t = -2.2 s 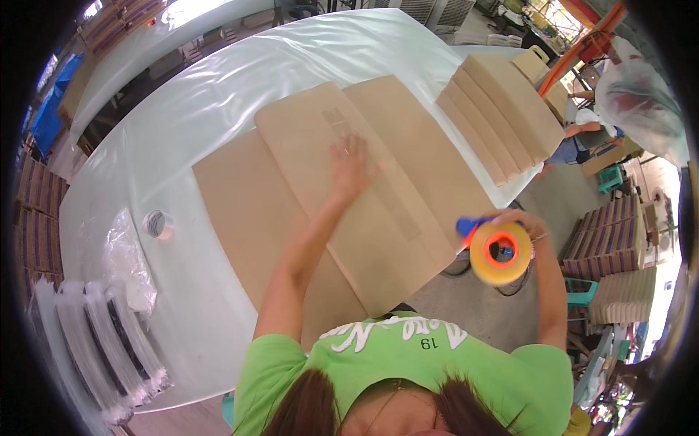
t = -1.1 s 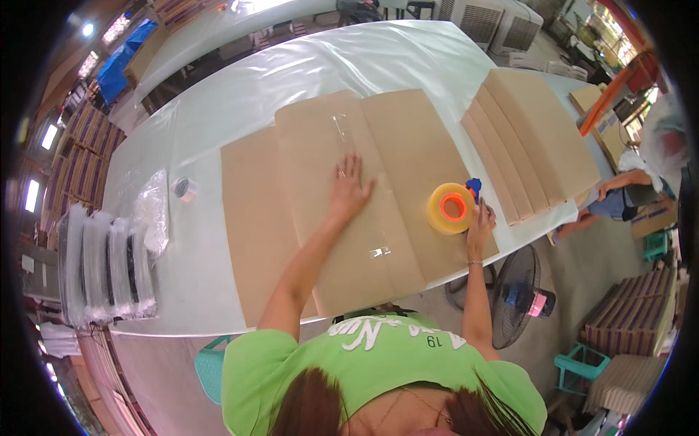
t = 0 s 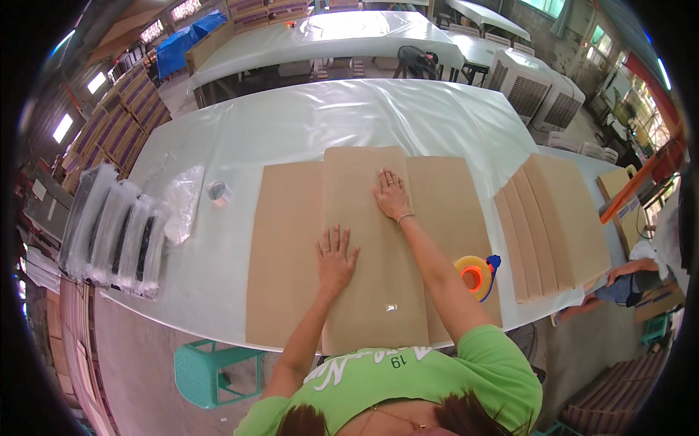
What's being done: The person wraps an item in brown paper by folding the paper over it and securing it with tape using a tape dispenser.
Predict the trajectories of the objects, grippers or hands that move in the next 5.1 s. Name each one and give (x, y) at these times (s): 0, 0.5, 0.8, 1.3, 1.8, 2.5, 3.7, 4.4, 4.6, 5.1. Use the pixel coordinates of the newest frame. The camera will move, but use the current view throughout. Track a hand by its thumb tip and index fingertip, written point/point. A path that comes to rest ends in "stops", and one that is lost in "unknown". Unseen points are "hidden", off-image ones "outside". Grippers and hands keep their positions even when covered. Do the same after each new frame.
right hand: (374, 188)/(383, 171) (377, 205)/(385, 187) (379, 238)/(389, 216) (384, 284)/(395, 260) (386, 309)/(398, 284) (391, 307)/(397, 283) (393, 308)/(396, 287) (418, 259)/(419, 247) (416, 266)/(418, 255) (418, 273)/(418, 261)

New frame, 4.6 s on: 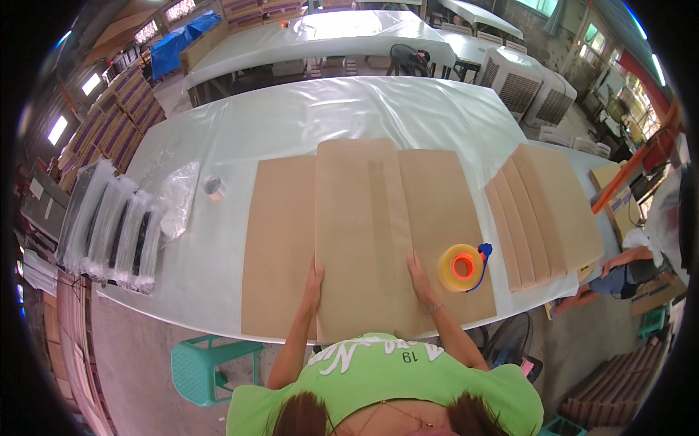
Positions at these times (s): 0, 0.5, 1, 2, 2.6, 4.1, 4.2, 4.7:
left hand: (325, 264)/(319, 251) (323, 275)/(316, 262) (327, 288)/(315, 272) (329, 302)/(314, 286) (328, 301)/(317, 287) (328, 307)/(318, 295) stops
right hand: (408, 255)/(411, 245) (410, 262)/(410, 251) (411, 274)/(413, 261) (412, 291)/(416, 278) (416, 287)/(412, 282) (418, 290)/(410, 286) stops

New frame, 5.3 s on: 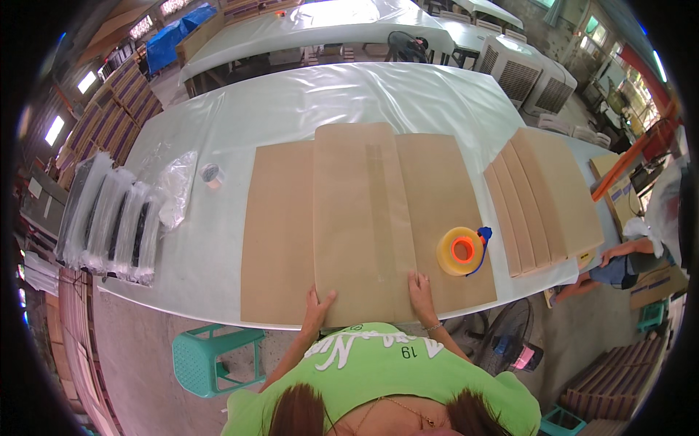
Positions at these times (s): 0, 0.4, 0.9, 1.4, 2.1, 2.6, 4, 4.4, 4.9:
left hand: (334, 292)/(318, 282) (330, 294)/(318, 283) (329, 288)/(319, 284) (330, 287)/(320, 285) (323, 286)/(320, 285) (329, 288)/(320, 288) (332, 296)/(320, 295) stops

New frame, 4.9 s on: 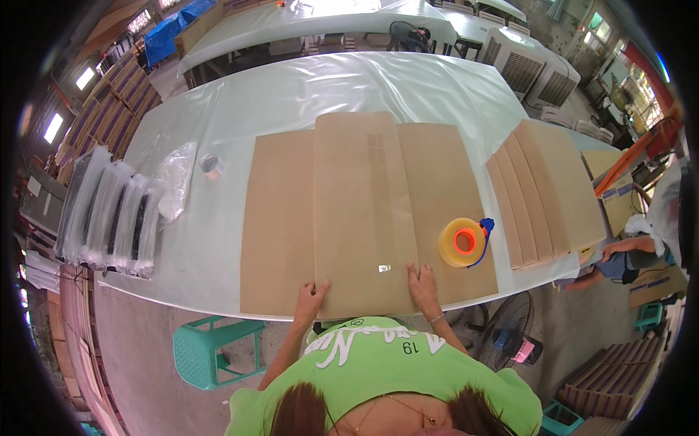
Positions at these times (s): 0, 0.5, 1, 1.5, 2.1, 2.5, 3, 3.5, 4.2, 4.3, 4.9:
left hand: (327, 284)/(320, 289) (331, 279)/(323, 283) (330, 278)/(322, 282) (334, 276)/(323, 279) (336, 279)/(326, 276) (335, 280)/(325, 278) (313, 281)/(319, 281) (314, 281)/(315, 247) (314, 282)/(324, 252) (314, 282)/(326, 254) (315, 283)/(334, 255)
right hand: (407, 264)/(417, 273) (407, 263)/(416, 271) (406, 262)/(415, 270) (403, 262)/(414, 271) (405, 264)/(415, 273) (404, 265)/(414, 275) (424, 265)/(416, 268) (420, 270)/(406, 241) (421, 270)/(404, 246) (420, 272)/(400, 250) (413, 274)/(391, 254)

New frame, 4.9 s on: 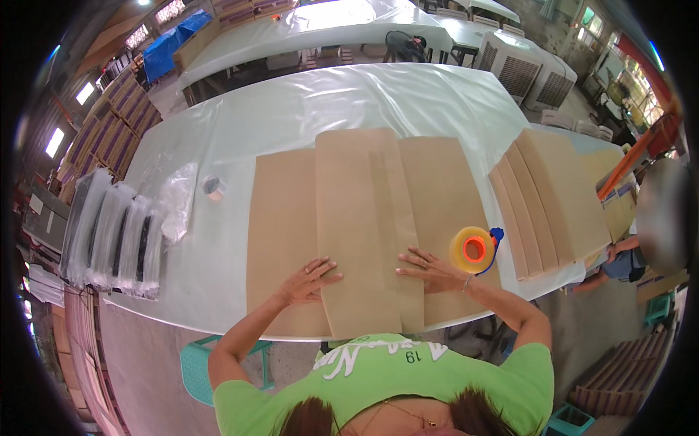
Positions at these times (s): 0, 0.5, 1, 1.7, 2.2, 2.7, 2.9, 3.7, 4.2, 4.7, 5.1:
left hand: (323, 302)/(341, 275) (330, 299)/(341, 271) (329, 298)/(339, 268) (335, 298)/(318, 278) (334, 320)/(338, 313) (336, 326)/(342, 315) (340, 328)/(346, 315) (333, 327)/(340, 319) (337, 332)/(351, 326) (340, 329)/(355, 325) (336, 326)/(346, 320)
right hand: (420, 291)/(398, 272) (411, 285)/(407, 259) (417, 286)/(405, 262) (418, 288)/(427, 270) (419, 309)/(411, 304) unknown

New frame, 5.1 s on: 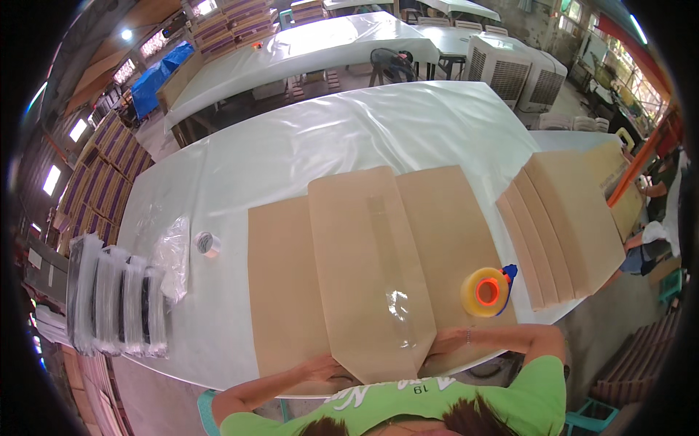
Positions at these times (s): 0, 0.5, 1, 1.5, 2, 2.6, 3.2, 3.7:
brown paper-wrapped package: (367, 271) (367, 274) (367, 277) (372, 289) (373, 296) (375, 301) (371, 286) (376, 294)
left hand: (350, 379)/(360, 371) (362, 377)/(374, 361) (351, 377)/(351, 353) (376, 390)/(370, 357) (364, 379)/(353, 355) (377, 389)/(372, 374) (337, 324)/(339, 333) (365, 347)/(371, 346)

